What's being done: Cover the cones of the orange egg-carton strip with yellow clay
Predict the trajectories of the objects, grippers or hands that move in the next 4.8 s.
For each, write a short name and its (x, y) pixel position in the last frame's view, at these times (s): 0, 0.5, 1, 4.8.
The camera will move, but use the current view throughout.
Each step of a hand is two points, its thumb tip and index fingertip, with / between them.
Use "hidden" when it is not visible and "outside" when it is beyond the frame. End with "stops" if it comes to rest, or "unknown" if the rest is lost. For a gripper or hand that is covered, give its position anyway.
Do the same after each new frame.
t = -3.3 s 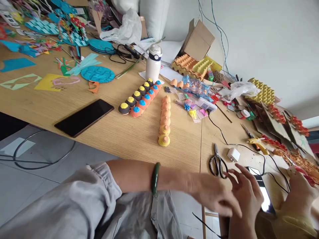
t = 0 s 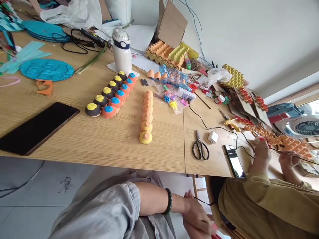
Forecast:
white bear-lid water bottle: (122, 52) (122, 52) (122, 52) (97, 9)

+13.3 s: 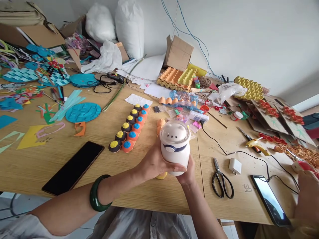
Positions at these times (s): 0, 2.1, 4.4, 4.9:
white bear-lid water bottle: (175, 149) (136, 88) (143, 89) (143, 90)
left hand: (188, 172)/(181, 138) (142, 95)/(130, 82) (145, 96)/(136, 86) (158, 138)/(160, 132)
right hand: (184, 145)/(175, 146) (181, 141)/(175, 143) (179, 138)/(174, 142) (177, 138)/(174, 141)

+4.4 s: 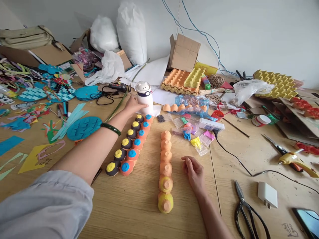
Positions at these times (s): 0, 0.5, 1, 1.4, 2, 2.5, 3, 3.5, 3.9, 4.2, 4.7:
small clear bag of yellow clay: (197, 143) (197, 143) (197, 143) (197, 143) (197, 143) (195, 143) (182, 164) (178, 162) (175, 163) (175, 163) (179, 161)
left hand: (147, 106)/(137, 96) (159, 162)/(163, 153) (172, 183)/(173, 162) (165, 169)/(165, 156) (166, 166)/(166, 154) (163, 165)/(166, 158) (180, 161)/(177, 144) (175, 157)/(172, 146) (171, 157)/(170, 146) (171, 158)/(170, 148) (183, 171)/(178, 166)
right hand: (186, 157)/(181, 160) (185, 157)/(180, 160) (185, 158)/(181, 160) (183, 158)/(180, 161) (181, 163)/(177, 163) (198, 152)/(197, 145) (187, 160)/(184, 165) (191, 162)/(183, 166) (188, 164)/(180, 168) (186, 167)/(180, 168) (181, 169)/(180, 173)

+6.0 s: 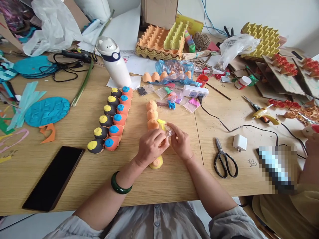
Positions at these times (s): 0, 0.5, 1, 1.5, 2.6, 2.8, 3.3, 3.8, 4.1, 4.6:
small clear bag of yellow clay: (164, 127) (160, 135) (157, 133) (156, 137) (154, 134) stops
small piece of yellow clay: hidden hidden hidden hidden (168, 131) (168, 128) (171, 128) (170, 124) (175, 129) (175, 128)
left hand: (166, 136)/(166, 141) (156, 123)/(154, 132) (152, 122)/(151, 130) (154, 126)/(157, 121) (145, 121)/(151, 117) (143, 120)/(149, 117) (144, 121)/(150, 118) stops
right hand: (171, 132)/(165, 124) (164, 133)/(167, 134) (162, 136)/(156, 132) (156, 142)/(154, 136) (164, 132)/(165, 133) (173, 126)/(167, 130) (172, 124)/(172, 126) (170, 126)/(169, 124) (173, 122)/(178, 133) (175, 119)/(170, 127)

